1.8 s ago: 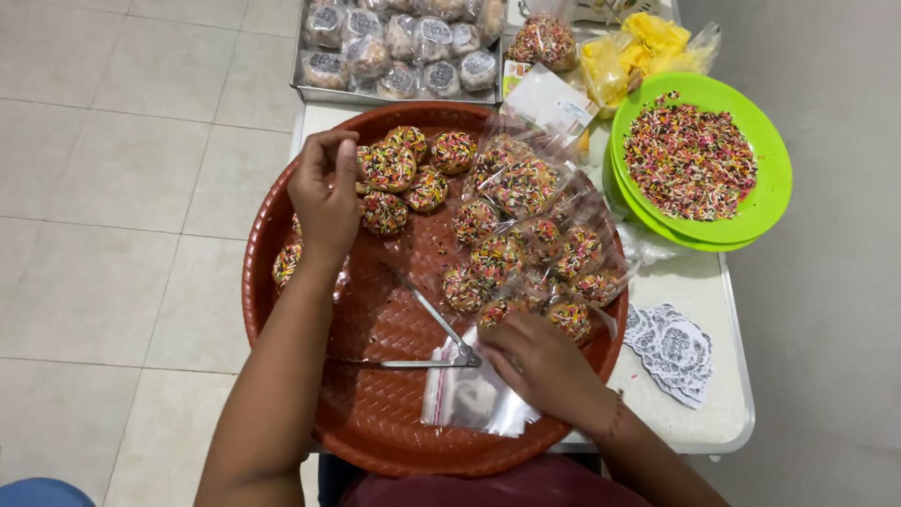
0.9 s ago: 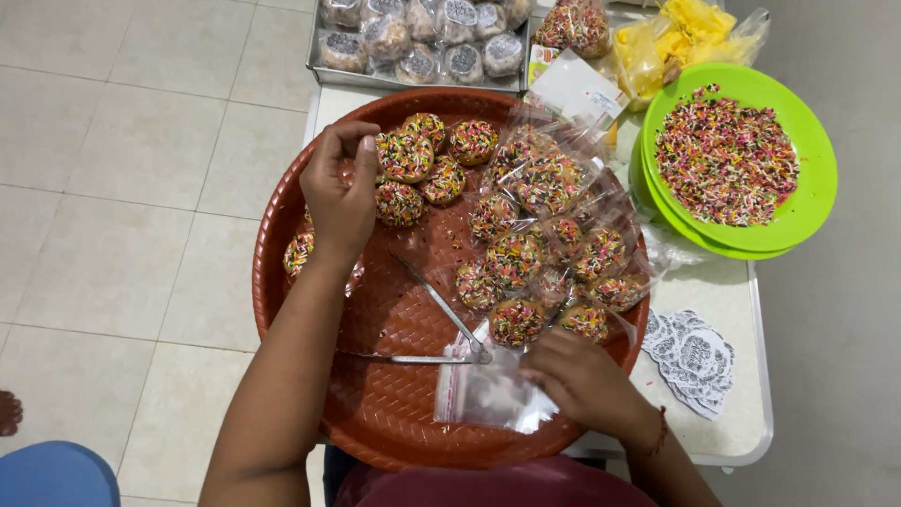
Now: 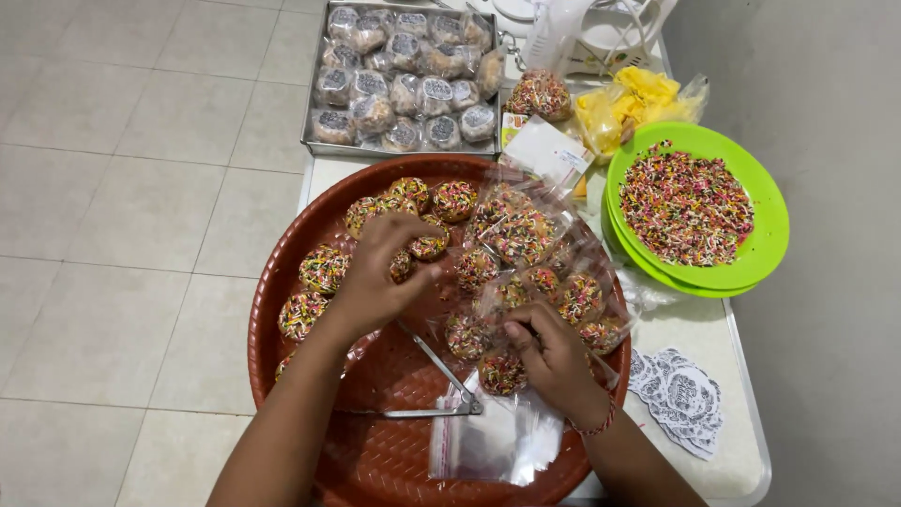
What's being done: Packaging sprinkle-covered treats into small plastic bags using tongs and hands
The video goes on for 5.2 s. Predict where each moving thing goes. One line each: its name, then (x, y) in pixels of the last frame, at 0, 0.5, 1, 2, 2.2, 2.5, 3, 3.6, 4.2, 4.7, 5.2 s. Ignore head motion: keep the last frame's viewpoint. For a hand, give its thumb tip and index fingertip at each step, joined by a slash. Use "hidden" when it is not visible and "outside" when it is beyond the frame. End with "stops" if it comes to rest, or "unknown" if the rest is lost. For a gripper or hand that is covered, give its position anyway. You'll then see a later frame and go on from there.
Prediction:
small clear plastic bag: (498, 307) (486, 317) (494, 324) (485, 342) (485, 356) (478, 357) (489, 351) (487, 352) (472, 362) (476, 362) (480, 366)
left hand: (437, 272)/(440, 236) (480, 309)/(474, 303) (483, 312)/(474, 309) (482, 314)/(484, 312) (493, 327)/(484, 318) (491, 329)/(488, 325) (491, 323)/(481, 317) (487, 334)/(477, 320) (466, 319)/(469, 336) (478, 319)/(491, 326) (509, 359)/(514, 351)
right hand: (512, 324)/(507, 328) (535, 350)/(495, 317) (521, 320)/(535, 291) (493, 351)/(490, 310) (495, 351)/(498, 326) (506, 342)/(508, 334) (512, 334)/(512, 330) (516, 347)/(519, 341) (496, 375)/(488, 359) (473, 395)/(465, 379) (478, 398)/(472, 376)

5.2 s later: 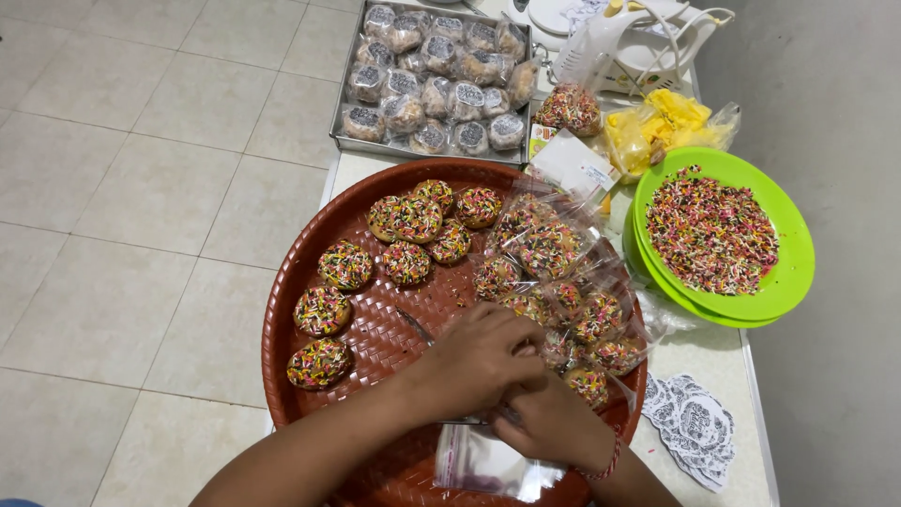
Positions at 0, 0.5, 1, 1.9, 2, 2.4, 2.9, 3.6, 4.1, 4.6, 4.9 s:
metal tongs: (427, 342) (427, 342) (427, 342) (427, 342) (427, 342) (427, 342) (427, 342) (436, 399) (429, 404) (430, 400) (428, 386)
small clear plastic bag: (500, 383) (461, 337) (478, 335) (533, 354) (533, 350) (538, 349) (424, 249) (338, 218) (357, 230) (342, 257) (322, 260)
left hand: (531, 379)/(537, 371) (545, 390)/(540, 397) (559, 384)/(577, 377) (517, 308)/(516, 284) (513, 304)/(516, 295) (527, 322)/(520, 285) (395, 220)/(392, 205) (270, 200)/(292, 187) (313, 211)/(324, 199) (283, 239)/(302, 221) (257, 233)/(287, 214)
right hand: (491, 415)/(486, 391) (481, 432)/(478, 393) (491, 423)/(496, 369) (492, 404)/(497, 344) (488, 404)/(491, 339) (491, 410)/(501, 347) (505, 376)/(502, 342) (445, 444)/(450, 396) (430, 445)/(435, 376) (441, 428)/(436, 376) (459, 410)/(451, 359)

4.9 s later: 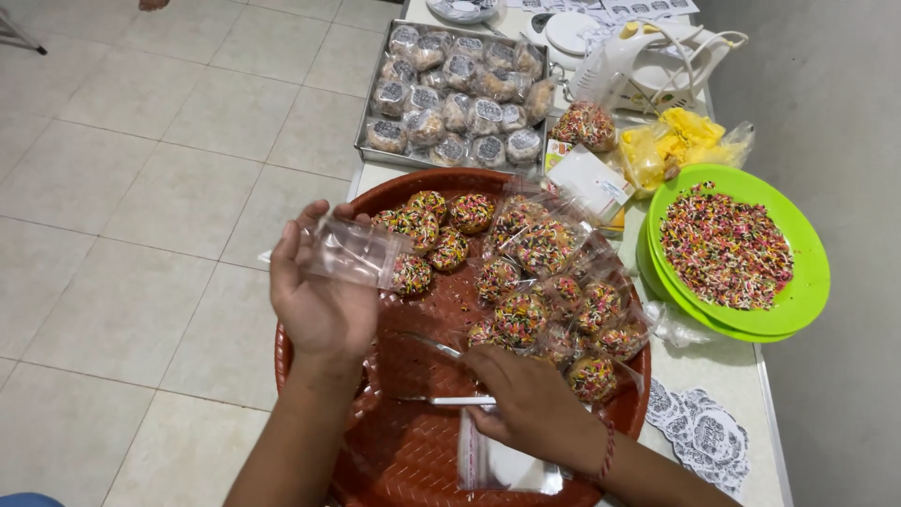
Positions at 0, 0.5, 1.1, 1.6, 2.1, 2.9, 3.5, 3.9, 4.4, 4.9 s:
metal tongs: (445, 376) (456, 352) (445, 365) (422, 383) (422, 376) (510, 301) (511, 298) (511, 299) (522, 292) (518, 290)
small clear plastic bag: (349, 253) (362, 208) (348, 213) (348, 214) (351, 216) (420, 236) (437, 247) (449, 247) (449, 228) (439, 227)
sprinkle-covered treat: (357, 342) (357, 342) (357, 342) (357, 342) (371, 378) (476, 258) (477, 253) (481, 252) (498, 242) (470, 233)
left hand: (292, 226)/(318, 210) (317, 177)/(328, 161) (305, 191)/(303, 166) (305, 197)/(306, 170) (306, 186)/(330, 166) (390, 217)/(397, 180) (412, 237)/(416, 191) (428, 239)/(436, 192) (449, 228)/(418, 201) (450, 225)/(412, 205)
right hand: (471, 407)/(464, 357) (465, 382)/(454, 319) (460, 393)/(451, 338) (436, 407)/(424, 356) (442, 401)/(429, 354) (528, 339)/(540, 291) (529, 338)/(539, 294) (525, 338)/(538, 292) (527, 325)/(552, 281) (527, 328)/(549, 280)

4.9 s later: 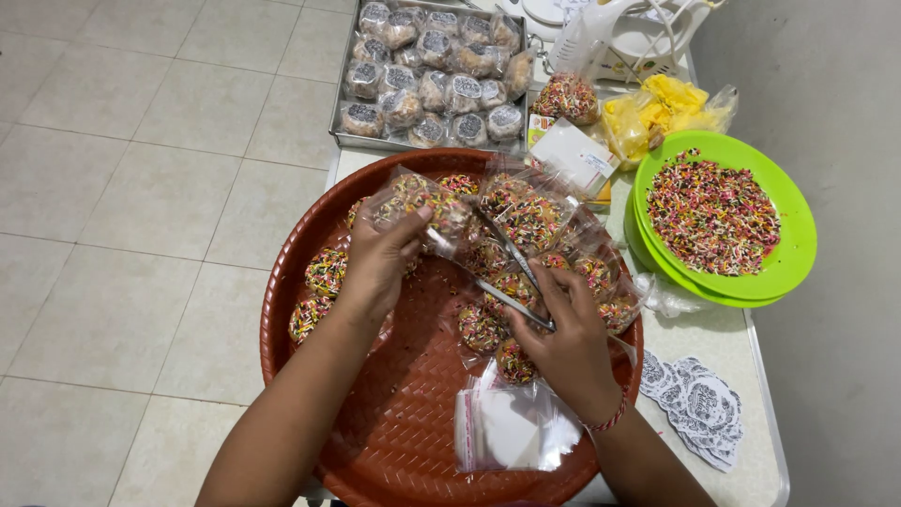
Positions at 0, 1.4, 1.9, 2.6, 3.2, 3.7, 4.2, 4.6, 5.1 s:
metal tongs: (500, 270) (497, 270) (506, 278) (496, 325) (446, 414) (465, 406) stops
small clear plastic bag: (418, 211) (433, 211) (439, 216) (409, 197) (440, 199) (528, 283) (576, 284) (580, 290) (580, 290)
sprinkle-covered treat: (441, 213) (424, 211) (422, 214) (391, 191) (425, 206) (513, 283) (570, 290) (572, 298) (572, 298)
left hand: (428, 208)/(390, 191) (412, 200)/(417, 209) (426, 211)/(426, 210) (398, 198)/(382, 181) (430, 218)/(418, 197) (509, 303)/(500, 278) (469, 250)/(469, 231) (440, 227)/(426, 198) (386, 191)/(379, 200)
right hand: (513, 308)/(533, 259) (515, 304)/(530, 263) (517, 303)/(524, 271) (514, 355)/(515, 309) (462, 457)/(457, 380) (525, 316)/(578, 237) (591, 301)/(589, 236) (625, 294)/(660, 215) (523, 441)/(520, 407)

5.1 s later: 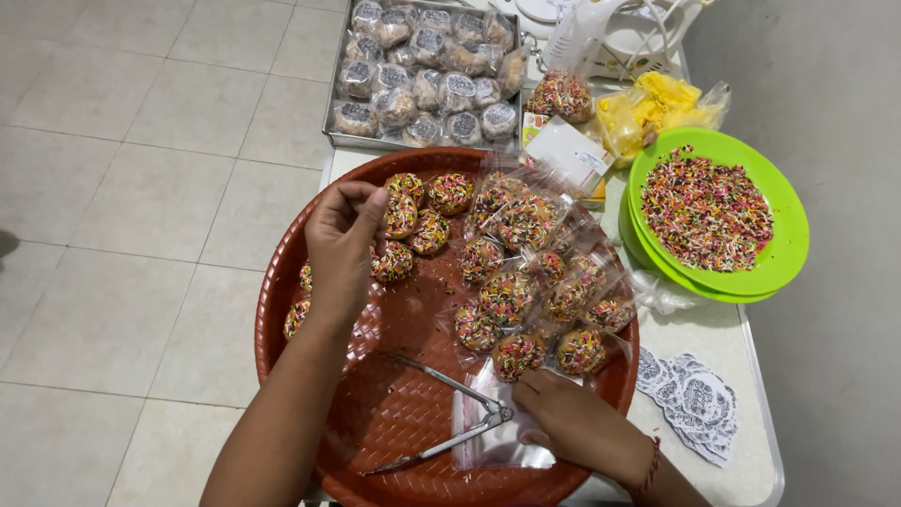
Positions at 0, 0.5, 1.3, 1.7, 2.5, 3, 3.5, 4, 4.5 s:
small clear plastic bag: (514, 420) (531, 415) (470, 286) (463, 266) (436, 264) (459, 337) (449, 354) (456, 354) (463, 370)
left hand: (384, 193)/(377, 202) (375, 191)/(382, 199) (465, 253)/(489, 244) (448, 241)/(460, 239) (432, 233)/(427, 220) (478, 311)/(484, 311) (486, 307)/(477, 327) (496, 299)/(474, 326) (493, 332)/(520, 326)
right hand: (524, 441)/(521, 407) (556, 416)/(568, 415) (504, 297)/(477, 301) (508, 302)/(486, 283) (467, 345)/(476, 341) (498, 332)/(493, 312) (484, 348)/(476, 335) (482, 357)/(476, 341) (471, 384)/(443, 369)

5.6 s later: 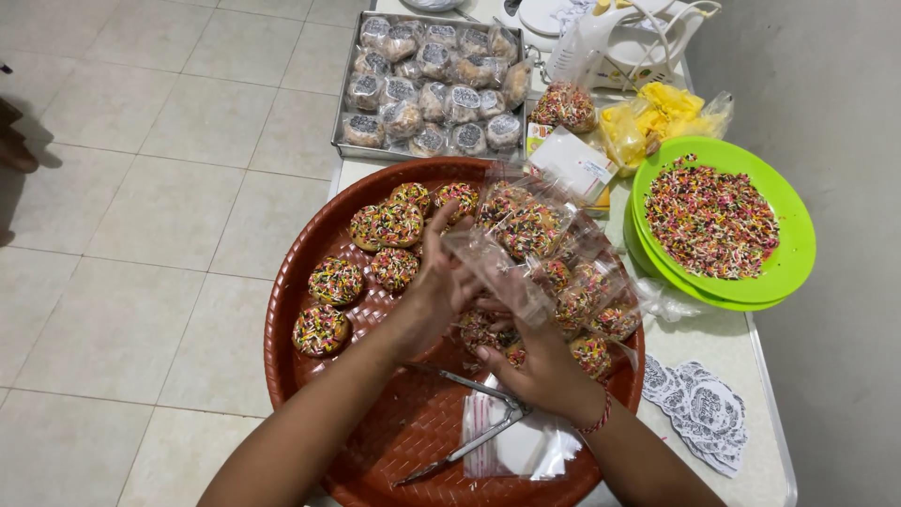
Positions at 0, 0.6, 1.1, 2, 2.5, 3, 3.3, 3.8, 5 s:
metal tongs: (473, 413) (473, 413) (473, 413) (448, 395) (402, 350) (385, 350) (407, 347) (502, 316) (513, 299)
small clear plastic bag: (496, 275) (519, 307) (411, 235) (338, 222) (328, 223) (328, 219) (330, 223) (388, 228) (439, 246)
sprinkle-covered treat: (321, 330) (321, 330) (321, 330) (321, 330) (321, 330) (331, 341) (340, 341) (441, 289) (464, 252)
left hand: (436, 258)/(452, 202) (502, 281)/(503, 249) (385, 205)/(378, 193) (294, 189)/(303, 181) (271, 192)/(288, 178) (264, 192)/(288, 175) (266, 192)/(289, 175) (353, 201)/(377, 189) (403, 219)/(394, 180)
right hand: (478, 352)/(507, 271) (476, 350)/(491, 282) (467, 377)/(462, 347) (464, 428)/(438, 357) (415, 379)/(405, 322) (399, 377)/(396, 329) (425, 371)/(422, 329) (521, 355)/(521, 301) (522, 341)/(536, 291)

